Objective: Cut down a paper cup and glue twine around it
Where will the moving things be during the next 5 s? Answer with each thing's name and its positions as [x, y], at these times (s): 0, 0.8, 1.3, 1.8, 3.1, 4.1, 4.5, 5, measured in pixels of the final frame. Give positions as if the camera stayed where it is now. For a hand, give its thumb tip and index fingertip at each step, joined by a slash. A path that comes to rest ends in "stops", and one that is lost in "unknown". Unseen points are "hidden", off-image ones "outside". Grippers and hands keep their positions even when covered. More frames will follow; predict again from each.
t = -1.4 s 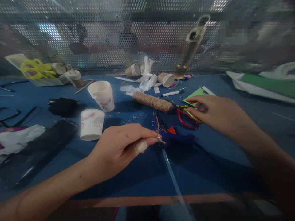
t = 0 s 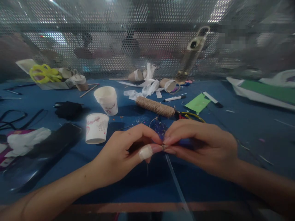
strand of jute twine: [164, 146] [167, 152] [167, 152] [170, 154] [176, 160] [175, 162] [174, 162] [166, 144]
left hand: [161, 146]/[158, 145] [159, 149]/[161, 155] [164, 154]/[161, 158] [164, 152]/[168, 153] [167, 160]/[173, 160] [172, 160]/[169, 163] [173, 160]/[170, 162] [156, 146]/[165, 148]
right hand: [163, 149]/[165, 147] [171, 155]/[171, 159] [166, 150]/[172, 151] [169, 154]/[174, 157] [173, 160]/[180, 165] [177, 162]/[174, 163] [174, 164]/[174, 165] [168, 145]/[166, 146]

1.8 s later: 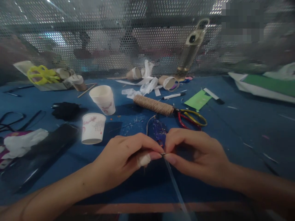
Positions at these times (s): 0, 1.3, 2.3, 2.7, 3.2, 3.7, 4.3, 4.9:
strand of jute twine: [164, 154] [169, 161] [167, 163] [166, 163] [160, 144] [161, 141] stops
left hand: [158, 152]/[162, 154] [160, 161]/[166, 160] [164, 161]/[162, 164] [166, 161]/[163, 163] [149, 146]/[159, 148] [151, 142]/[155, 141] [146, 150]/[154, 145] [149, 143]/[156, 143]
right hand: [163, 154]/[167, 158] [165, 161]/[173, 166] [169, 163]/[165, 164] [167, 165]/[166, 166] [161, 144]/[159, 146] [168, 142]/[167, 145] [164, 141]/[169, 141] [168, 139]/[161, 138]

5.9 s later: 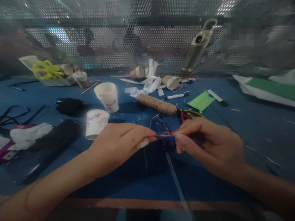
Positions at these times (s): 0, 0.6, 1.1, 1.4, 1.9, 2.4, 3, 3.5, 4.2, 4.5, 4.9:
strand of jute twine: [165, 136] [163, 135] [163, 137] [163, 139] [167, 139] [167, 141] [167, 141] [167, 142] [171, 144] [168, 139] [167, 144]
left hand: [152, 136]/[152, 137] [151, 137]/[152, 137] [154, 141]/[156, 140] [159, 141]/[157, 139] [153, 141]/[163, 139] [163, 140]/[163, 144] [162, 137]/[162, 141] [155, 139]/[163, 141] [155, 142]/[165, 143] [159, 136]/[161, 139] [165, 140]/[163, 146]
right hand: [175, 135]/[178, 140] [172, 133]/[171, 136] [170, 136]/[169, 140] [168, 138]/[167, 141] [171, 138]/[169, 142] [170, 142]/[169, 146] [175, 146]/[172, 150] [165, 145]/[165, 141] [175, 141]/[175, 167] [174, 153]/[168, 142] [179, 148]/[174, 147]

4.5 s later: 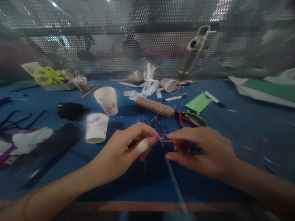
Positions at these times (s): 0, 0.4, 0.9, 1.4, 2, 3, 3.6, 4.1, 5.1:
strand of jute twine: [164, 141] [163, 145] [160, 146] [168, 151] [163, 144] [167, 144] [159, 136] [153, 140] [150, 123]
blue hot glue gun: [166, 144] [166, 144] [166, 144] [166, 144] [166, 144] [166, 144] [166, 144] [166, 144] [204, 115]
left hand: [155, 138]/[158, 141] [161, 141]/[160, 147] [148, 148]/[153, 150] [154, 150]/[166, 154] [148, 144]/[160, 143] [150, 144]/[165, 145] [148, 136]/[156, 136] [149, 137]/[152, 141] [148, 121]/[147, 125]
right hand: [169, 154]/[164, 143] [174, 149]/[169, 148] [162, 145]/[164, 148] [165, 148]/[168, 154] [169, 150]/[167, 149] [170, 139]/[167, 150] [188, 142]/[183, 159] [186, 148]/[166, 139] [184, 122]/[184, 135]

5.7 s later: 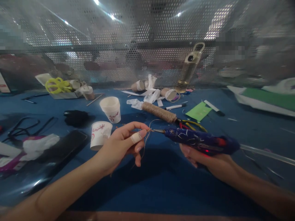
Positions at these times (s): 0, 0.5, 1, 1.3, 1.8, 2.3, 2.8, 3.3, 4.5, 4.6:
strand of jute twine: [151, 130] [151, 132] [152, 132] [151, 132] [157, 139] [168, 150] stops
blue hot glue gun: [199, 141] [199, 143] [188, 147] [182, 148] [167, 146] stops
left hand: [148, 130]/[148, 133] [149, 132]/[150, 135] [149, 132]/[149, 135] [149, 131]/[149, 134] [154, 137]/[155, 141] [166, 148]/[167, 152] [165, 148]/[165, 151] [165, 148]/[165, 150] [164, 151]/[165, 152] [163, 150]/[165, 153]

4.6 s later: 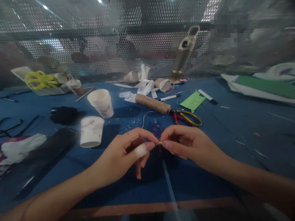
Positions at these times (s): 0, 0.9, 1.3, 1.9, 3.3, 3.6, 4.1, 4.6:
left hand: [154, 143]/[157, 145] [154, 143]/[157, 144] [154, 146]/[157, 146] [152, 146]/[157, 147] [154, 147]/[158, 148] [153, 148]/[158, 148] [150, 148]/[159, 150] [150, 146]/[158, 148]
right hand: [160, 143]/[161, 145] [158, 146]/[160, 148] [157, 148]/[160, 147] [158, 150]/[161, 149] [162, 146]/[162, 150] stops

